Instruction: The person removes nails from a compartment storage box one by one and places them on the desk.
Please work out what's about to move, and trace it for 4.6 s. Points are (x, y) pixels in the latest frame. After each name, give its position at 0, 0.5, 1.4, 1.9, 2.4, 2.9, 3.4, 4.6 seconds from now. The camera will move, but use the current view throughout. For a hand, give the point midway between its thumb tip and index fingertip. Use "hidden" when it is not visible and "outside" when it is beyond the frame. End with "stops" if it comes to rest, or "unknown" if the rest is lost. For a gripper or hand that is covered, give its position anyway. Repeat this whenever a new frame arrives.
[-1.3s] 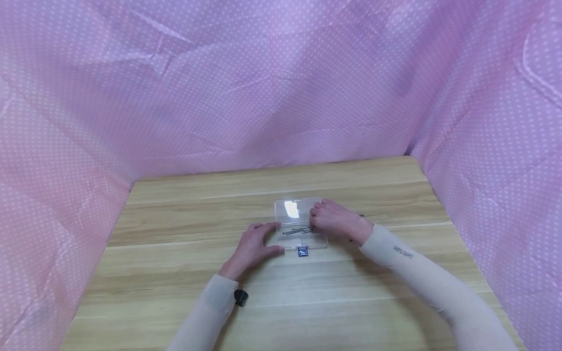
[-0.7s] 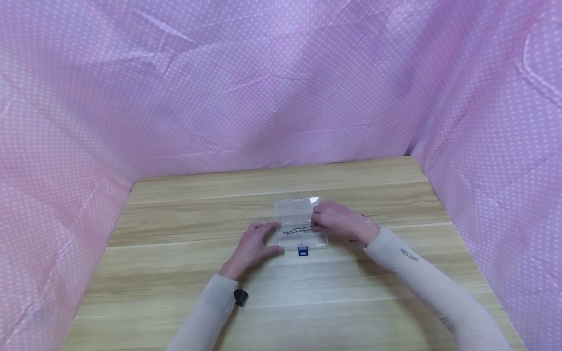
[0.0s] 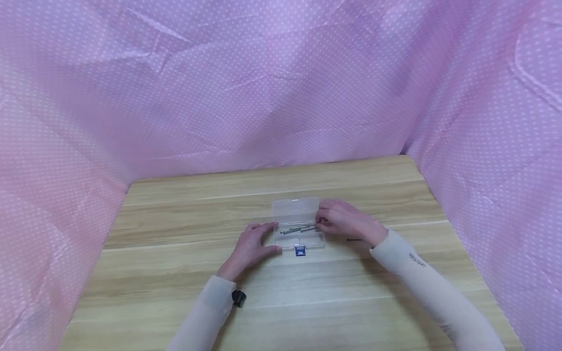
dark metal nail: (311, 225) (326, 222) (346, 212) stops
right hand: (317, 228) (332, 225) (350, 213) (352, 211) (353, 212) (349, 211) (340, 215) (306, 227)

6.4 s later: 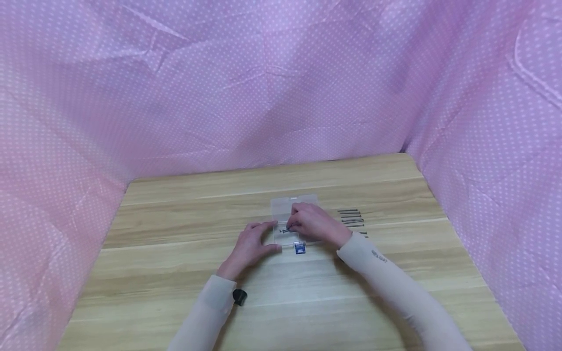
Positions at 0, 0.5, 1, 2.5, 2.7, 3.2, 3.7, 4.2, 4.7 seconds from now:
dark metal nail: (285, 230) (285, 230) (285, 229) (292, 224) (296, 221) (309, 217) (324, 210) (334, 206) (341, 203)
right hand: (287, 232) (286, 234) (285, 233) (291, 227) (296, 225) (308, 220) (322, 213) (331, 209) (338, 205)

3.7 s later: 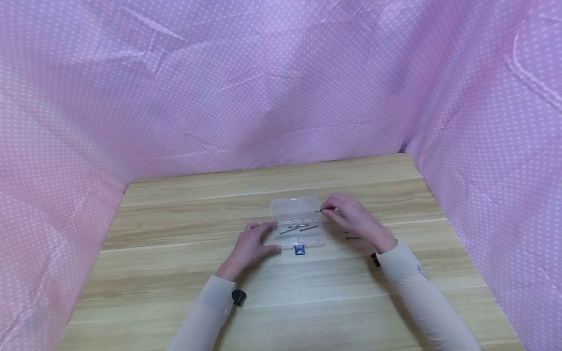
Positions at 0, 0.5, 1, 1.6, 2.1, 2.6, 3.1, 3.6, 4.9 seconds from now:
dark metal nail: (323, 211) (333, 207) (341, 203) (346, 200) (346, 203) stops
right hand: (321, 213) (331, 209) (338, 205) (343, 203) (344, 204) stops

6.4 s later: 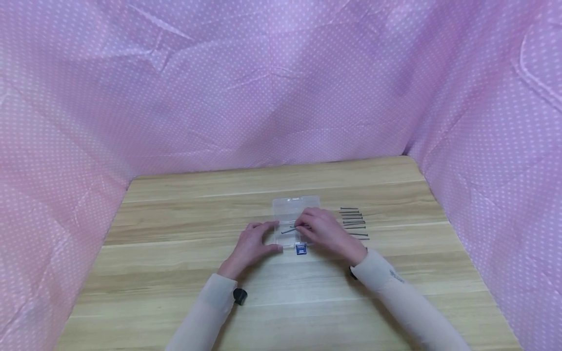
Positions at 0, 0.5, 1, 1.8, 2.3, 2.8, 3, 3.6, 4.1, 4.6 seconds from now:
dark metal nail: hidden hidden hidden hidden hidden hidden (288, 230) (289, 228) (293, 225) (301, 223)

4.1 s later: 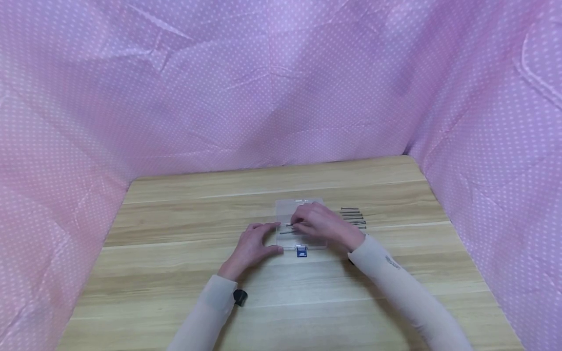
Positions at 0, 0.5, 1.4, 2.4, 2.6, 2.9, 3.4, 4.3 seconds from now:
dark metal nail: (292, 225) (301, 223) (324, 217) (345, 205) (348, 203) stops
right hand: (292, 228) (300, 228) (322, 220) (344, 207) stops

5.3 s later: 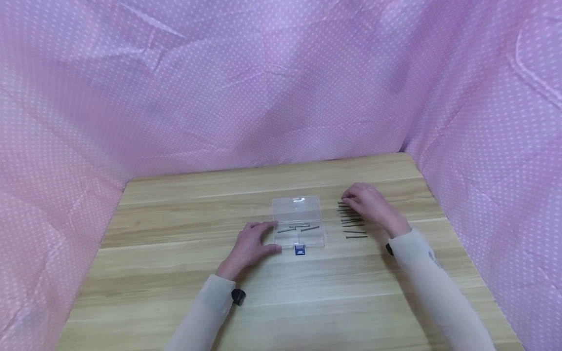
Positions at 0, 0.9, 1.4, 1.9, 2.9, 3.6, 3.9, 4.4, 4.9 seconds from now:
dark metal nail: (310, 229) (310, 229) (310, 229) (306, 229) (306, 228) (307, 224) (308, 222) (314, 215) (326, 206)
right hand: (343, 201) (317, 223) (307, 230) (303, 231) (303, 231) (304, 225) (305, 225) (311, 220) (322, 210)

